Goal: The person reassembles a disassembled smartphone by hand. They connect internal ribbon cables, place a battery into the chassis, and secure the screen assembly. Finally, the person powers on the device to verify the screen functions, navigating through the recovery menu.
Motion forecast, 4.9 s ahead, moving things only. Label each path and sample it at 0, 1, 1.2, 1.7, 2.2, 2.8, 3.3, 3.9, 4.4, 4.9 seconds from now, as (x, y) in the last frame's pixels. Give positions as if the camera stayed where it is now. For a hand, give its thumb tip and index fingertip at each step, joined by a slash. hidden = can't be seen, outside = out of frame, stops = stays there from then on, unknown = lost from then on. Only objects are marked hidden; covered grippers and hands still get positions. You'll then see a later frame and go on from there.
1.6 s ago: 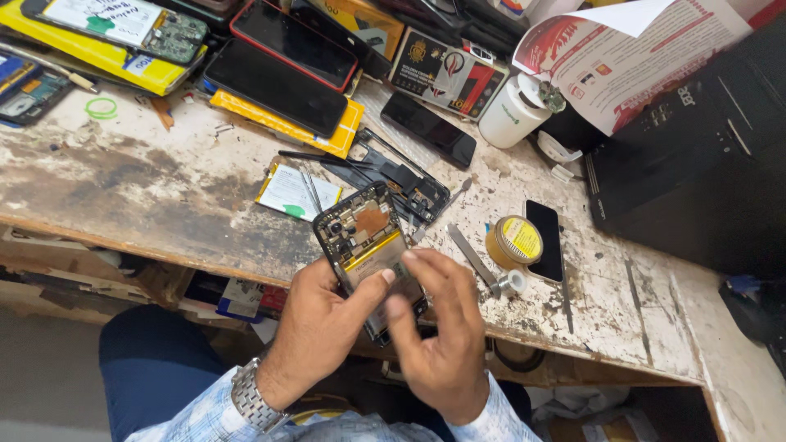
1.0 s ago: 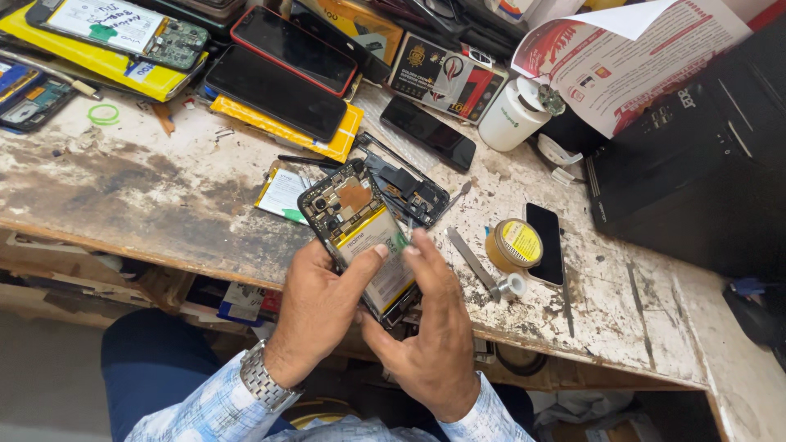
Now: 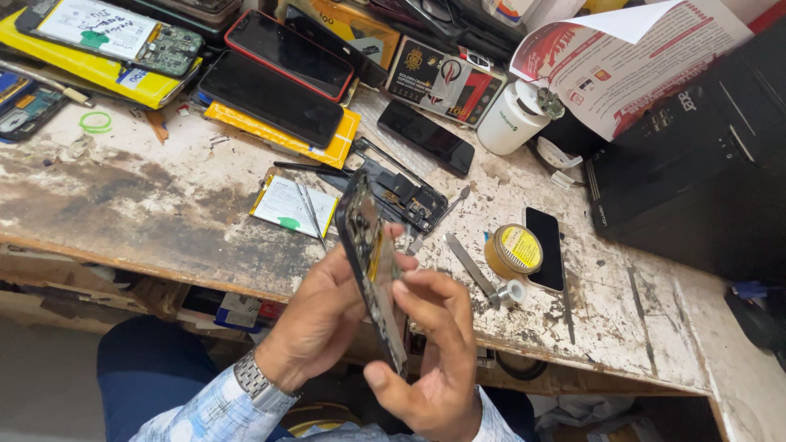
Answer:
black smartphone with open back: (375, 270) (408, 271) (403, 266) (401, 264) (403, 266) (403, 266) (403, 266) (410, 270) (417, 281) (419, 281)
left hand: (379, 272)/(396, 234) (381, 275)/(399, 266) (378, 266)/(392, 264) (379, 264)/(393, 261) (382, 264)/(395, 261) (381, 263)/(394, 260) (383, 263)/(395, 259) (391, 267)/(402, 264) (402, 274)/(404, 278) (404, 278)/(402, 281)
right hand: (370, 367)/(398, 289) (436, 327)/(426, 262) (433, 303)/(423, 248) (431, 292)/(423, 246) (437, 291)/(427, 245) (435, 289)/(428, 243) (434, 287)/(429, 243) (441, 294)/(438, 242) (444, 306)/(448, 258) (444, 306)/(450, 254)

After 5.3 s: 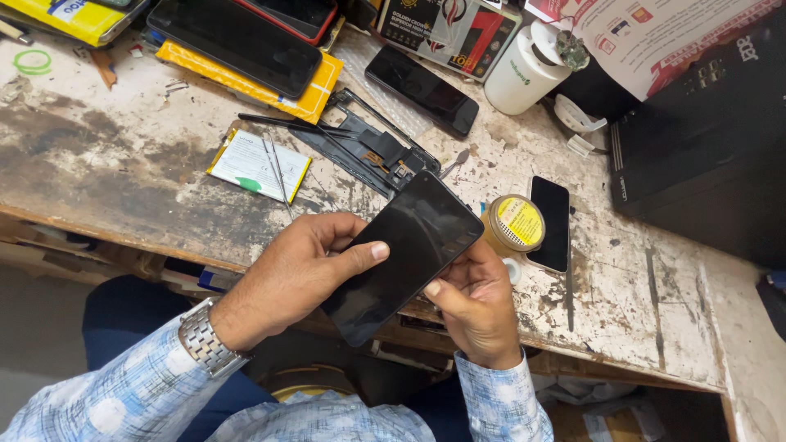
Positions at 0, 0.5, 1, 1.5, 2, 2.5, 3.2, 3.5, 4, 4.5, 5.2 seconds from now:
left hand: (383, 251)/(388, 256) (383, 252)/(386, 255) (383, 252)/(384, 255) (383, 250)/(386, 256) (387, 252)/(384, 261) (381, 248)/(386, 254) (386, 248)/(390, 252) (389, 249)/(396, 252) stops
right hand: (431, 286)/(438, 229) (430, 286)/(438, 231) (428, 286)/(437, 232) (431, 286)/(438, 231) (439, 281)/(443, 232) stops

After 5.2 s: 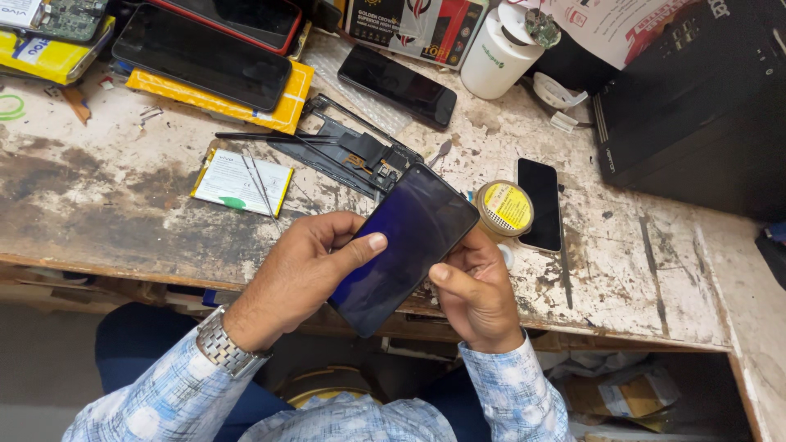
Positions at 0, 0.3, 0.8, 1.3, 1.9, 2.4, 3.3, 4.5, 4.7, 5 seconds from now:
right hand: (435, 271)/(432, 215) (436, 272)/(433, 217) (435, 271)/(433, 217) (434, 272)/(432, 215) (436, 270)/(430, 223) (432, 272)/(426, 227) (428, 273)/(423, 228) (429, 275)/(422, 233) (428, 273)/(422, 233) (433, 268)/(422, 227)

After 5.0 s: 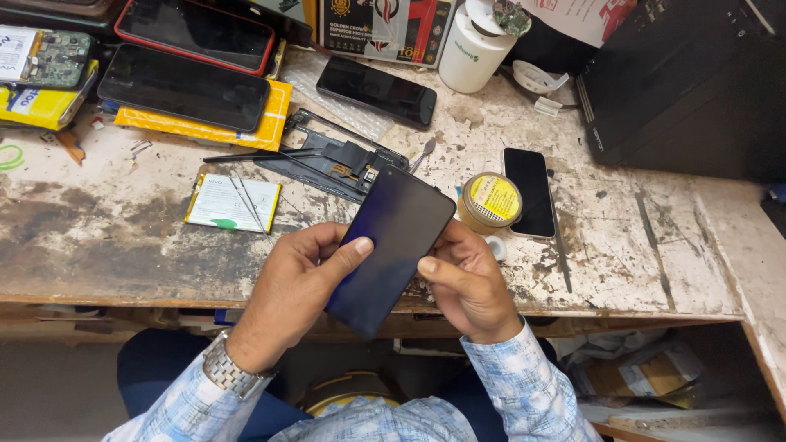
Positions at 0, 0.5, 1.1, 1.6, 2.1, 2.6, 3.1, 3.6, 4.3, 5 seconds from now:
black smartphone with open back: (388, 252) (402, 251) (400, 247) (399, 243) (398, 241) (399, 241) (396, 237) (393, 235) stops
left hand: (365, 246)/(376, 246) (378, 256)/(384, 259) (377, 251)/(383, 256) (378, 242)/(382, 248) (378, 242)/(382, 248) (379, 240)/(382, 246) (376, 238)/(380, 243) (368, 235)/(376, 239) stops
right hand: (426, 264)/(412, 224) (442, 257)/(422, 221) (440, 253)/(422, 219) (441, 244)/(423, 216) (441, 245)/(422, 215) (440, 244)/(422, 211) (438, 242)/(419, 209) (434, 244)/(415, 205) (435, 241)/(415, 205) (433, 238)/(408, 204)

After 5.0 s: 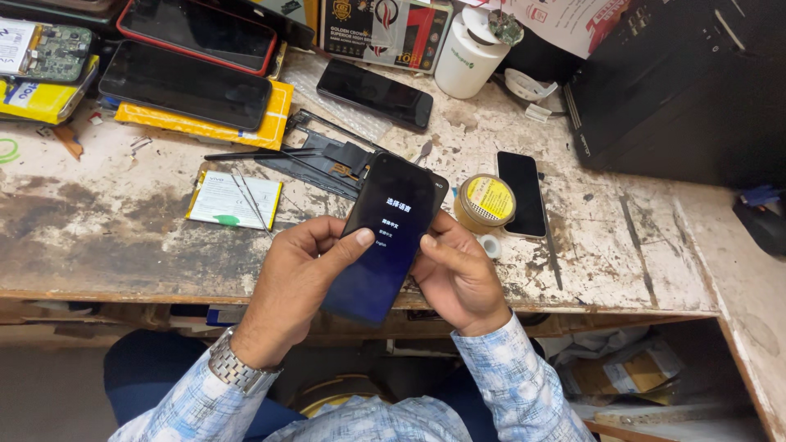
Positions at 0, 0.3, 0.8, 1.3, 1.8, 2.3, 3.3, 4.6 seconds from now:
black smartphone with open back: (384, 237) (385, 235) (384, 223) (369, 214) (381, 212) (383, 215) (376, 223) (378, 222)
left hand: (365, 237)/(371, 238) (362, 238)/(370, 236) (406, 284)/(337, 178) (393, 276)/(320, 173) (394, 268)/(325, 170) (393, 273)/(328, 173) (359, 245)/(337, 183) (337, 243)/(345, 188)
right hand: (428, 238)/(404, 205) (429, 234)/(407, 203) (423, 226)/(404, 194) (407, 216)/(386, 190) (372, 236)/(390, 176) (370, 240)/(391, 178) (421, 188)/(390, 174) (395, 208)/(388, 171)

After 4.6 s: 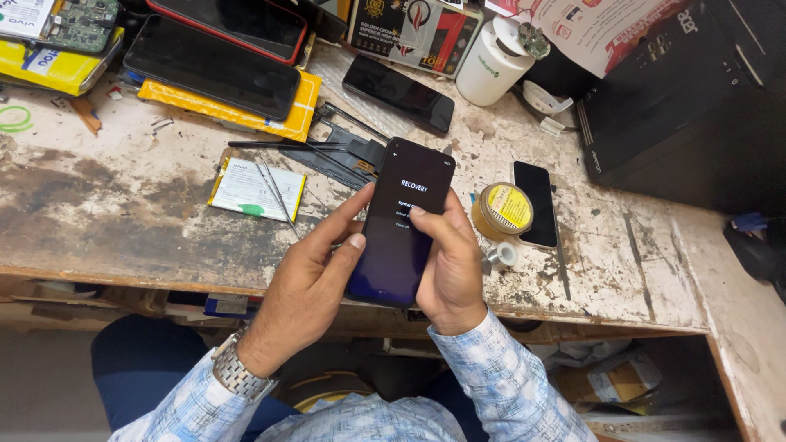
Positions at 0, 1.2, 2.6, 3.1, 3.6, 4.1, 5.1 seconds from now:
black smartphone with open back: (400, 222) (400, 222) (401, 217) (403, 217) (407, 217) (409, 222) (379, 212)
left hand: (361, 240)/(372, 185) (359, 239)/(371, 187) (399, 255)/(368, 183) (408, 277)/(368, 179) (414, 278)/(365, 170) (415, 282)/(367, 177) (388, 157)/(385, 157)
right hand: (418, 210)/(413, 172) (460, 194)/(423, 170) (459, 208)/(422, 179) (464, 205)/(427, 171) (468, 201)/(425, 172) (465, 204)/(437, 176) (440, 183)/(399, 169)

